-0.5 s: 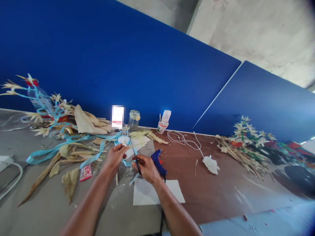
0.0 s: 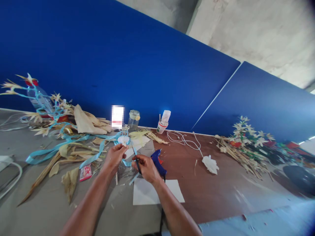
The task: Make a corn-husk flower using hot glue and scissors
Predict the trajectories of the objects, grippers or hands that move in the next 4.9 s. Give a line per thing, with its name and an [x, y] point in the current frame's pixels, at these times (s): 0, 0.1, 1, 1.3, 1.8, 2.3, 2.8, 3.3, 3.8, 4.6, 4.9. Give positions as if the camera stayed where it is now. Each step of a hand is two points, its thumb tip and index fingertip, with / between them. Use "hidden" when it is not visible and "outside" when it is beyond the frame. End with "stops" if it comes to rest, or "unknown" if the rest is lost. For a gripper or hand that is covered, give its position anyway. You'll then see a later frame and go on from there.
black-handled scissors: [136, 160] [136, 160] [133, 163] [133, 163] [143, 150] [150, 147] [145, 149] [146, 148] [144, 150] [132, 164] [131, 164]
small corn-husk flower: [127, 146] [126, 146] [123, 145] [123, 145] [133, 153] [136, 153] [135, 151] [136, 151] [137, 154] [122, 145] [122, 144]
left hand: [130, 146]/[127, 150] [130, 145]/[126, 150] [126, 142]/[120, 149] [126, 143]/[121, 149] [135, 146]/[130, 152] [141, 154]/[135, 158] [138, 150]/[134, 152] [140, 151]/[137, 155] [139, 151]/[134, 156] [127, 144]/[124, 148] [126, 144]/[124, 148]
right hand: [131, 163]/[130, 162] [131, 163]/[130, 162] [130, 168]/[129, 167] [130, 166]/[130, 165] [136, 153]/[142, 147] [144, 149]/[148, 144] [138, 152]/[143, 145] [140, 151]/[145, 144] [137, 153]/[141, 146] [126, 172]/[127, 165] [125, 172]/[126, 166]

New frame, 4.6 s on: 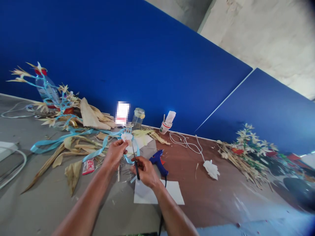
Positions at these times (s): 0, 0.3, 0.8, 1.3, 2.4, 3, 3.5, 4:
black-handled scissors: [135, 161] [135, 162] [134, 161] [134, 162] [148, 151] stops
small corn-husk flower: [127, 142] [126, 141] [127, 141] [127, 141] [134, 145] [137, 146] [140, 149] [140, 150]
left hand: [132, 141]/[128, 145] [131, 141]/[128, 145] [132, 140]/[127, 146] [132, 141]/[127, 146] [140, 147]/[133, 151] [143, 148]/[136, 153] [144, 150]/[139, 154] [143, 150]/[138, 155]
right hand: [129, 169]/[130, 162] [129, 169]/[129, 163] [129, 169]/[129, 163] [129, 168]/[129, 163] [140, 152]/[145, 146] stops

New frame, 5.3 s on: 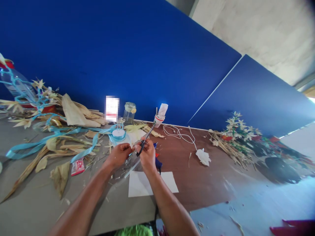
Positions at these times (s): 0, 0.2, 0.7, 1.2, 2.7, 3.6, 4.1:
black-handled scissors: [143, 144] [145, 144] [146, 144] [141, 148] [132, 150] stops
small corn-husk flower: [133, 147] [133, 147] [132, 145] [125, 141] [119, 139] stops
left hand: [137, 147]/[129, 154] [137, 145]/[131, 152] [137, 145]/[133, 149] [131, 140]/[128, 145] [124, 140]/[121, 141] stops
right hand: [137, 146]/[142, 139] [139, 145]/[144, 139] [140, 144]/[146, 139] [134, 151]/[138, 143] [136, 157]/[132, 151] [133, 158]/[131, 150] [135, 157]/[131, 153]

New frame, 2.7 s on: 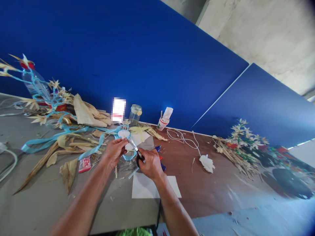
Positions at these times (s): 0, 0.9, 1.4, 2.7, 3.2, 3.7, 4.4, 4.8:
left hand: [130, 140]/[128, 141] [130, 140]/[127, 141] [130, 140]/[126, 141] [133, 140]/[128, 142] [134, 141]/[130, 142] [137, 142]/[133, 144] [133, 140]/[136, 139] [132, 140]/[132, 141]
right hand: [141, 158]/[137, 152] [138, 159]/[136, 151] [139, 159]/[136, 154] [138, 151]/[140, 151] [137, 154]/[140, 155] [138, 146]/[139, 142] [144, 140]/[145, 143] [140, 142]/[142, 143]

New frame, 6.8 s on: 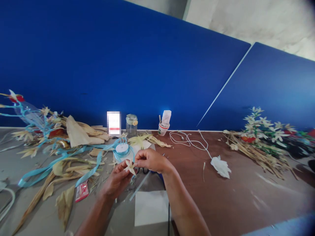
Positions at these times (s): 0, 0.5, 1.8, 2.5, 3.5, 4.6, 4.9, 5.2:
small corn-husk flower: [130, 167] [123, 162] [125, 160] stops
left hand: [130, 169]/[130, 165] [125, 166]/[123, 162] [127, 162]/[126, 160] [129, 164]/[130, 164] [130, 162]/[129, 161] [125, 159]/[124, 160] [125, 159]/[124, 159] [127, 161]/[126, 160]
right hand: [133, 165]/[136, 166] [135, 155]/[138, 158] [128, 156]/[129, 159] [128, 157]/[130, 160] [130, 160]/[132, 162] [126, 160]/[130, 161] [127, 162]/[127, 163] [131, 160]/[131, 163]

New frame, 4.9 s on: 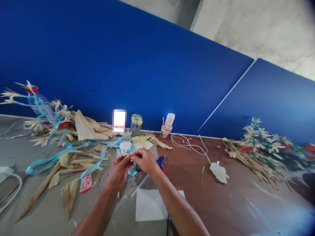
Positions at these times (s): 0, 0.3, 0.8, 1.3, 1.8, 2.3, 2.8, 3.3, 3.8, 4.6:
left hand: [131, 155]/[130, 155] [133, 156]/[131, 156] [136, 160]/[135, 161] [138, 160]/[137, 162] [137, 160]/[135, 162] [140, 162]/[137, 162] [139, 162]/[137, 162] [139, 162]/[137, 162] [136, 161]/[135, 163] [138, 158]/[135, 159]
right hand: [132, 158]/[132, 159] [135, 157]/[136, 159] [138, 161]/[138, 163] [138, 162]/[139, 163] [138, 162]/[139, 162] [138, 162]/[140, 164] [138, 163]/[139, 164] [137, 163]/[138, 164] stops

